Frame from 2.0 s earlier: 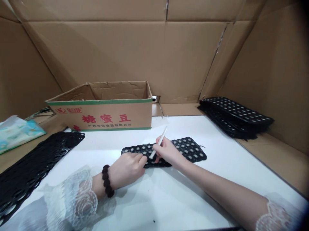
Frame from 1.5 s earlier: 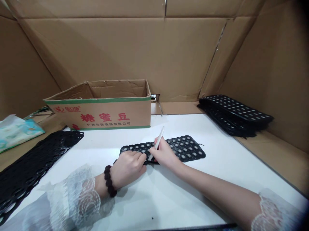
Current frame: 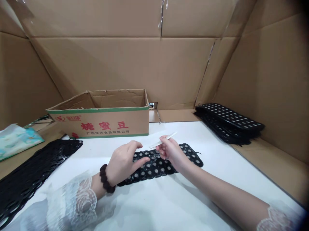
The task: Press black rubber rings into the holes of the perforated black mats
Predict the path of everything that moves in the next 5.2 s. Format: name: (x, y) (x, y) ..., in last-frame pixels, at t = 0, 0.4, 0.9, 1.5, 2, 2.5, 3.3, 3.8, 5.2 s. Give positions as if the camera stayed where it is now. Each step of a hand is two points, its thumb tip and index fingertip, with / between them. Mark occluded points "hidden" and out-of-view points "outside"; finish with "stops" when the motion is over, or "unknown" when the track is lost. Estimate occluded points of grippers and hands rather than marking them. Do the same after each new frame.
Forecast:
black perforated mat: (158, 165) (158, 165) (158, 165) (157, 164) (157, 162) (156, 159) stops
white pen-shaped tool: (163, 141) (160, 146) (160, 149) (159, 145) (161, 144) (166, 147) (167, 147) (167, 147) (166, 151)
left hand: (147, 158)/(141, 149) (143, 154)/(144, 152) (143, 156)/(147, 156) (138, 151)/(138, 149) (142, 148)/(145, 146) (140, 146)/(148, 140) (146, 148)/(145, 153) (148, 147)/(144, 152) (146, 152)/(143, 154)
right hand: (160, 136)/(162, 141) (155, 143)/(157, 147) (153, 148)/(156, 152) (154, 145)/(155, 146) (157, 145)/(157, 148) (160, 146)/(161, 154) (162, 144)/(161, 155) (161, 145)/(160, 155) (158, 148)/(160, 159)

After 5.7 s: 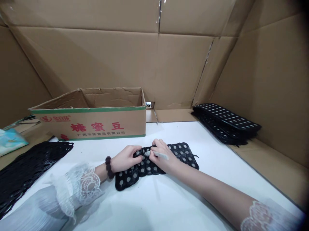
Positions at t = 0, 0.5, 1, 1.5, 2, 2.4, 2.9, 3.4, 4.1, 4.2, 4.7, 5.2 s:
black perforated mat: (153, 162) (152, 162) (152, 162) (153, 161) (149, 160) (148, 159) (148, 159) (148, 158) (150, 159) (150, 161) (149, 162) (147, 162)
white pen-shaped tool: (157, 155) (166, 160) (161, 161) (155, 162) (160, 160) (159, 163) (157, 167) (155, 165) (164, 148) (163, 149) (156, 158) (164, 155)
left hand: (143, 156)/(140, 158) (142, 169)/(139, 153) (143, 164)/(136, 163) (144, 166)/(143, 167) (140, 159)/(139, 160) (138, 169)/(133, 169) (140, 167)/(135, 167) (138, 168)/(132, 167) (143, 148)/(142, 150) (144, 149)/(142, 152) (142, 153)/(140, 157) (143, 155)/(139, 154)
right hand: (151, 152)/(152, 158) (156, 155)/(157, 166) (154, 158)/(159, 169) (150, 161)/(152, 168) (152, 160)/(157, 170) (151, 163)/(155, 172) (148, 165)/(155, 174) (148, 163)/(153, 172) (156, 145)/(156, 157) (155, 146)/(155, 157) (148, 152)/(149, 155) (154, 151)/(157, 161)

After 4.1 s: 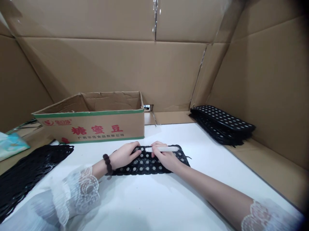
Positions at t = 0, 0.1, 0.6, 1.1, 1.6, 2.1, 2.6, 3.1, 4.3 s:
black perforated mat: (148, 160) (148, 161) (147, 163) (145, 163) (146, 164) (146, 162) (143, 163) stops
white pen-shaped tool: (162, 149) (161, 150) (154, 159) (162, 156) (157, 161) (159, 158) (159, 159) (158, 164) (157, 163)
left hand: (142, 150)/(141, 151) (142, 150)/(141, 153) (141, 154)/(138, 158) (142, 156)/(138, 156) (142, 158)/(138, 160) (140, 156)/(136, 158) (141, 167)/(135, 156) (140, 164)/(135, 164) (138, 173)/(133, 171)
right hand: (154, 146)/(154, 158) (153, 147)/(153, 158) (146, 153)/(148, 157) (152, 152)/(155, 162) (148, 157)/(151, 162) (151, 155)/(153, 161) (150, 157)/(156, 167) (148, 161)/(155, 169) (147, 164)/(157, 171)

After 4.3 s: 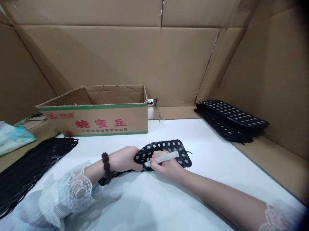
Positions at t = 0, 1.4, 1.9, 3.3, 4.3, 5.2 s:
black perforated mat: (145, 158) (144, 155) (141, 152) (140, 151) (144, 149) (136, 154)
white pen-shaped tool: (162, 158) (162, 162) (163, 162) (167, 148) (162, 156) (152, 138)
left hand: (142, 168)/(137, 166) (142, 163)/(139, 168) (144, 158)/(145, 160) (147, 158)/(148, 162) (146, 156)/(145, 163) (130, 158)/(133, 144)
right hand: (151, 159)/(161, 166) (151, 159)/(159, 168) (152, 157)/(156, 168) (154, 149)/(159, 160) (151, 151)/(156, 160) (144, 135)/(147, 141)

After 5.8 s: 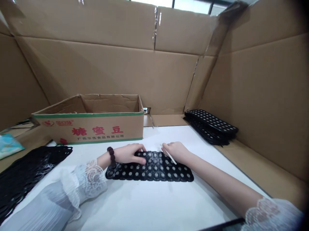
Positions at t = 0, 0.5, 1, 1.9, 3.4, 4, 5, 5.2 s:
black perforated mat: (152, 167) (148, 166) (149, 165) (149, 166) (148, 166) (147, 165) (146, 164) (146, 162)
white pen-shaped tool: (168, 155) (167, 148) (169, 147) (166, 151) (164, 158) (161, 159) (162, 161) (159, 165)
left hand: (146, 161)/(146, 154) (146, 148)/(143, 153) (149, 151)/(148, 156) (148, 150)/(146, 157) (147, 159)/(146, 159) (147, 158)/(145, 160) (144, 164)/(142, 165) (144, 162)/(143, 164)
right hand: (162, 148)/(164, 150) (160, 147)/(161, 158) (160, 145)/(161, 157) (158, 149)/(159, 160) (154, 156)/(157, 165) (152, 155)/(154, 162) (152, 161)/(158, 169) (150, 160)/(152, 164)

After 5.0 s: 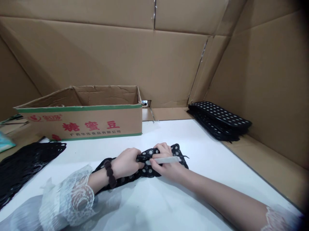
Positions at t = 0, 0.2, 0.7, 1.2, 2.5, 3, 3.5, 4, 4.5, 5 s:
black perforated mat: (144, 164) (145, 162) (143, 161) (142, 160) (136, 154) stops
white pen-shaped tool: (163, 160) (159, 164) (161, 158) (159, 167) (162, 153) (149, 156) (147, 165) (147, 166) (147, 158) (148, 154)
left hand: (143, 163)/(140, 165) (143, 161)/(141, 163) (143, 158)/(139, 159) (142, 156)/(141, 159) (148, 144)/(145, 145) (147, 147)/(149, 144) (145, 151)/(158, 161) (144, 151)/(152, 168) (145, 143)/(153, 154) (149, 145)/(160, 150)
right hand: (151, 160)/(157, 169) (149, 159)/(152, 163) (151, 156)/(155, 163) (147, 157)/(150, 159) (155, 152)/(154, 148) (149, 164)/(145, 174) (149, 173)/(151, 185) (146, 172)/(151, 188) (147, 162)/(148, 176) (150, 156)/(148, 166)

